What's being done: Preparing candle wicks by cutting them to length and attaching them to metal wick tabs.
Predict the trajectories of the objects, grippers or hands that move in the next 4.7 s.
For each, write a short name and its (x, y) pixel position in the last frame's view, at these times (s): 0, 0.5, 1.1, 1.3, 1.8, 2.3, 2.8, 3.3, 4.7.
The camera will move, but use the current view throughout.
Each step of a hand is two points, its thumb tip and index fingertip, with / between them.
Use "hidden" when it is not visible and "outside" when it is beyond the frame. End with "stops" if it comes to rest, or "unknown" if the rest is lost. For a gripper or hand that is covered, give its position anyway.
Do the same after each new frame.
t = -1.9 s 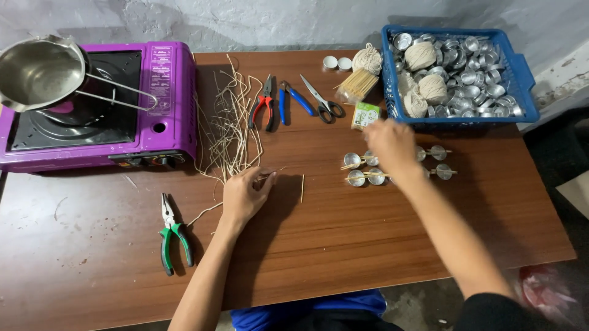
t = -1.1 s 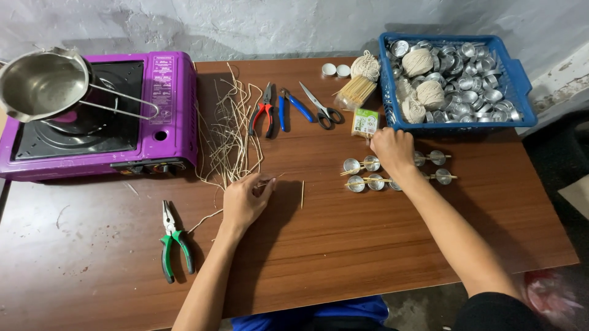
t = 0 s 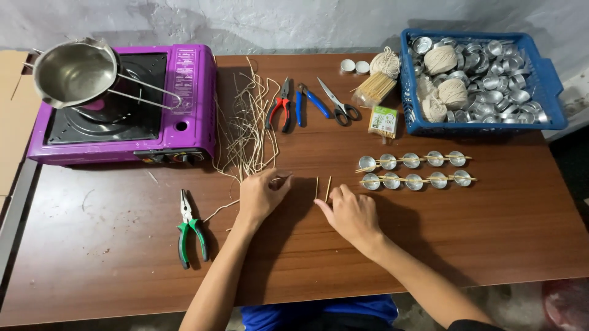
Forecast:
wooden toothpick: (329, 188) (322, 185) (319, 189) (317, 187) stops
short piece of thin wire: (283, 177) (286, 178) (295, 182) (304, 184) (308, 184) (312, 180) (308, 183) (310, 182) (313, 183)
left hand: (293, 182)/(286, 178) (294, 183)/(283, 183) (300, 186)/(298, 182) (307, 187)/(308, 182) (309, 188)/(311, 182) (309, 187)/(309, 181) (309, 187)/(309, 181) (311, 187)/(310, 181) (315, 188)/(312, 181)
right hand: (319, 204)/(335, 201) (327, 192)/(331, 192) (326, 197)/(328, 197) (318, 195)/(321, 194) (315, 194)/(315, 190) (317, 187)/(312, 184) (322, 184)/(318, 177) (317, 187)/(313, 182) (316, 186)/(315, 183)

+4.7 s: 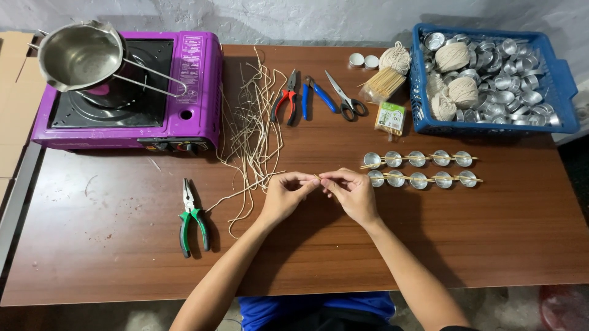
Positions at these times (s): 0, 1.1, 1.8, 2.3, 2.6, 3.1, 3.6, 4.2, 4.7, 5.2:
wooden toothpick: (321, 179) (320, 178) hidden hidden hidden hidden (318, 177) (321, 178) (317, 188) (314, 198)
wooden toothpick: (322, 178) (321, 177) hidden hidden hidden hidden (319, 176) (322, 177) (318, 186) (314, 197)
left hand: (319, 182)/(317, 175) (317, 183)/(316, 178) (323, 180)/(320, 178) (324, 180)/(323, 178) (316, 177)/(315, 175) (319, 178)/(318, 174) (319, 180)/(319, 176) (319, 182)/(317, 178) (315, 184)/(312, 183) (312, 191)/(312, 191)
right hand: (321, 180)/(319, 177) (321, 180)/(319, 175) (321, 184)/(317, 186) (320, 181)/(317, 175) (317, 182)/(315, 176) (321, 179)/(320, 177) (322, 181)/(320, 172) (323, 178)/(320, 177) (324, 179)/(322, 179) (317, 197)/(315, 196)

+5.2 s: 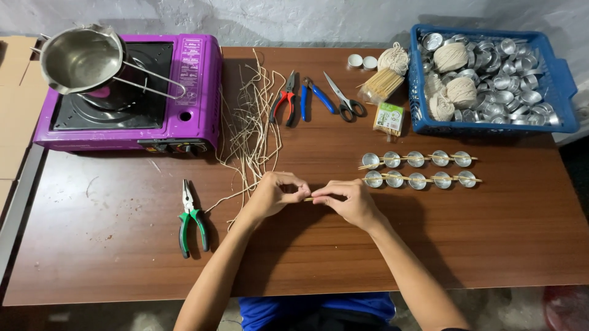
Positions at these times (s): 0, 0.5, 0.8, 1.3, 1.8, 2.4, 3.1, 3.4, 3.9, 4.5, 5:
wooden toothpick: (311, 200) hidden hidden hidden hidden (319, 184) (319, 181) (310, 177) (295, 169) (279, 161) (275, 151)
wooden toothpick: (311, 198) hidden hidden hidden hidden (319, 184) (319, 181) (310, 176) (295, 168) (279, 159) (274, 151)
left hand: (309, 192)/(309, 192) (315, 188)/(314, 188) (316, 187)/(314, 185) (320, 192)/(315, 186) (318, 190)/(316, 183) (316, 188)/(314, 185) (319, 187)/(317, 180) (314, 183)/(313, 180) (308, 177)/(308, 175) (281, 161)/(286, 158) (275, 155)/(274, 150)
right hand: (314, 198)/(312, 197) (317, 184)/(313, 183) (320, 180)/(317, 182) (318, 190)/(313, 193) (319, 187)/(315, 185) (320, 185)/(320, 179) (322, 183)/(322, 177) (317, 184)/(317, 176) (312, 187)/(313, 177) (318, 111)/(323, 106) (259, 113)/(285, 101)

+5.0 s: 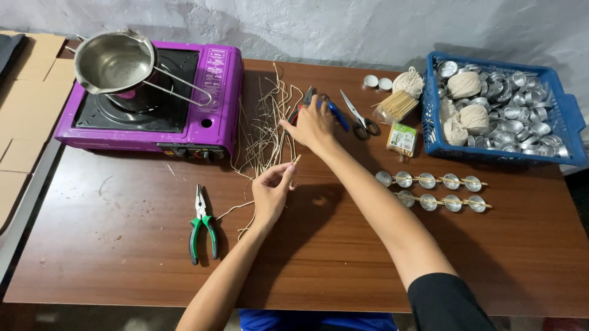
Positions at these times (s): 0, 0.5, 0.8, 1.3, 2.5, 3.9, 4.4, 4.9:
red-handled pliers: (303, 107) (303, 107) (300, 110) (301, 108) (334, 203) stops
wooden toothpick: (294, 164) (300, 166) (301, 167) (297, 166) (314, 182) stops
wooden toothpick: (294, 163) (299, 165) (300, 166) (296, 165) (314, 181) (313, 185) stops
left hand: (295, 167)/(294, 162) (299, 169)/(300, 166) (301, 169)/(302, 166) (295, 169)/(295, 166) (317, 181)/(317, 185) (319, 184)/(319, 184) stops
right hand: (280, 125)/(306, 115) (295, 116)/(303, 122) (298, 115)/(303, 121) (282, 123)/(296, 121) (339, 212)/(342, 223) (333, 216)/(335, 219) stops

